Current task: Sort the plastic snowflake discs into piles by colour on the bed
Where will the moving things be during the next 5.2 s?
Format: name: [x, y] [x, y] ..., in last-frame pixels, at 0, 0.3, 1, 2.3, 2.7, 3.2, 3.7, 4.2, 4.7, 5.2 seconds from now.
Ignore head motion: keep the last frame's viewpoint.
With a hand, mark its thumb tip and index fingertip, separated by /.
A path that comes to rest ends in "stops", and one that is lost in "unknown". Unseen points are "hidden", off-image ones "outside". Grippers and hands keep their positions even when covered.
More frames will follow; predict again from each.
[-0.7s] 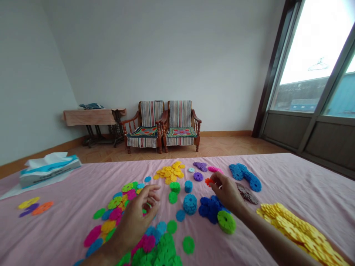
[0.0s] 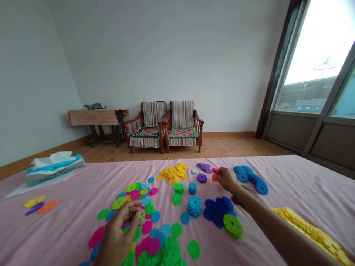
small whitish-blue disc: [195, 171] [195, 171] hidden [209, 187] [208, 188] stops
light blue snowflake disc: [166, 231] [166, 231] [166, 231] [166, 231] [166, 231] [166, 231] [166, 231] [168, 229] [176, 226] [188, 207]
left hand: [143, 211]/[143, 205] [143, 211]/[143, 206] [140, 212]/[139, 208] [132, 203]/[131, 201] [132, 203]/[131, 201] [135, 207]/[137, 204] [138, 208]/[141, 209] [145, 208]/[151, 201] [145, 197]/[149, 195] [147, 198]/[150, 195]
right hand: [214, 174]/[216, 174] [215, 175]/[217, 174] [192, 170]/[193, 166] [207, 185]/[209, 186] [210, 190]/[210, 187] [209, 190]/[208, 184] [173, 234]/[164, 234] [172, 234]/[165, 228] [182, 226]/[178, 226] [190, 204]/[188, 203]

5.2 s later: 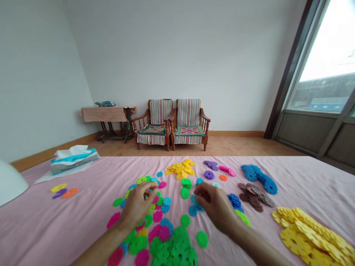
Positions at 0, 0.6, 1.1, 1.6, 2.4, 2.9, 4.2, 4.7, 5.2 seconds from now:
light blue snowflake disc: [196, 200] [216, 183] [213, 185] [197, 226] [206, 240] stops
left hand: [157, 190]/[159, 187] [142, 182]/[142, 183] [144, 184]/[145, 184] [141, 183]/[142, 181] [147, 223]/[144, 195] [155, 225]/[163, 203] [163, 184]/[166, 187] [163, 176]/[166, 170] [155, 188]/[158, 188]
right hand: [198, 198]/[196, 197] [216, 177]/[217, 179] [214, 183]/[213, 183] [206, 221]/[196, 223] [213, 232]/[206, 232] [212, 231]/[206, 234] stops

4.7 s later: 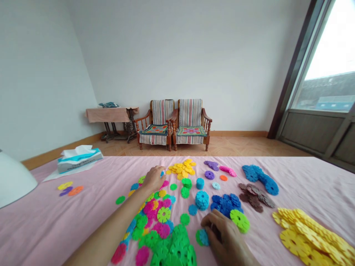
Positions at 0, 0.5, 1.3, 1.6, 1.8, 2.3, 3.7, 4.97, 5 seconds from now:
left hand: [164, 175]/[167, 170] [156, 187]/[159, 187] [186, 193]/[191, 183] [183, 197]/[188, 183] [172, 191]/[177, 182] [149, 234]/[156, 230] [128, 211]/[131, 210] stops
right hand: [209, 229]/[203, 233] [209, 229]/[203, 232] [209, 229]/[202, 232] [209, 229]/[203, 233] [208, 230]/[203, 234] [210, 247]/[201, 240] [187, 189]/[184, 189] [184, 199]/[178, 202] [185, 199]/[180, 202]

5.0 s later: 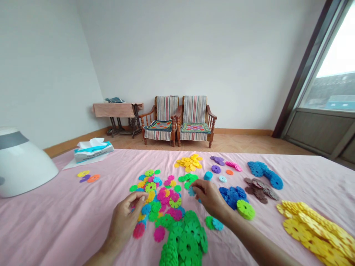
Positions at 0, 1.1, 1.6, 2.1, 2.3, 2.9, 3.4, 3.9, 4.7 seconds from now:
light blue snowflake disc: [217, 223] [218, 221] [218, 223] [220, 223] [227, 206] [231, 178] stops
left hand: [146, 197]/[147, 197] [147, 197]/[148, 195] [148, 197]/[147, 196] [149, 197]/[148, 197] [148, 197]/[148, 196] [148, 198]/[148, 196] [147, 197]/[147, 196] [146, 195]/[147, 193] [158, 181]/[161, 183]
right hand: [195, 188]/[190, 191] [224, 230]/[217, 221] [222, 230]/[216, 224] [224, 230]/[218, 223] [231, 210]/[226, 205] [227, 177]/[228, 174] [228, 193]/[226, 197] [219, 223]/[212, 227] [217, 217]/[213, 225]

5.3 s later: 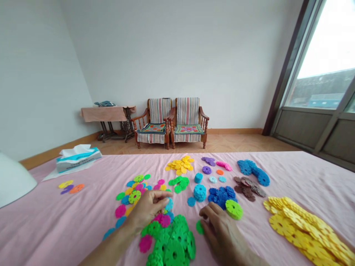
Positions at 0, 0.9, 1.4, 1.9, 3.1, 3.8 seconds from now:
light blue snowflake disc: [169, 205] [180, 211] [186, 208] [222, 176] [221, 179] [221, 179]
left hand: [170, 200]/[173, 197] [139, 183]/[141, 181] [138, 183]/[141, 182] [138, 183]/[140, 182] [138, 183]/[141, 182] [159, 196]/[164, 194]
right hand: [204, 220]/[201, 224] [184, 216]/[176, 214] [194, 204]/[190, 205] [220, 172]/[221, 171] [219, 175]/[219, 173] [199, 220]/[196, 225]

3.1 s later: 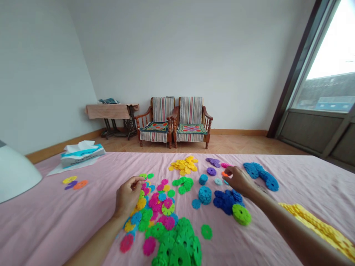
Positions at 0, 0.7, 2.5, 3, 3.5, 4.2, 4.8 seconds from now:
green snowflake disc: [206, 231] [206, 231] [206, 231] [212, 228] [216, 226] [226, 209] [228, 194]
pile of large green discs: [179, 244] [179, 244] hidden hidden [205, 248] stops
left hand: [142, 182]/[144, 181] [162, 197]/[168, 194] unknown
right hand: [225, 177]/[224, 175] [205, 224]/[202, 228] [214, 238]/[203, 224] [220, 233]/[214, 230] [221, 229]/[214, 227] [230, 208]/[224, 209] [230, 193]/[228, 195]

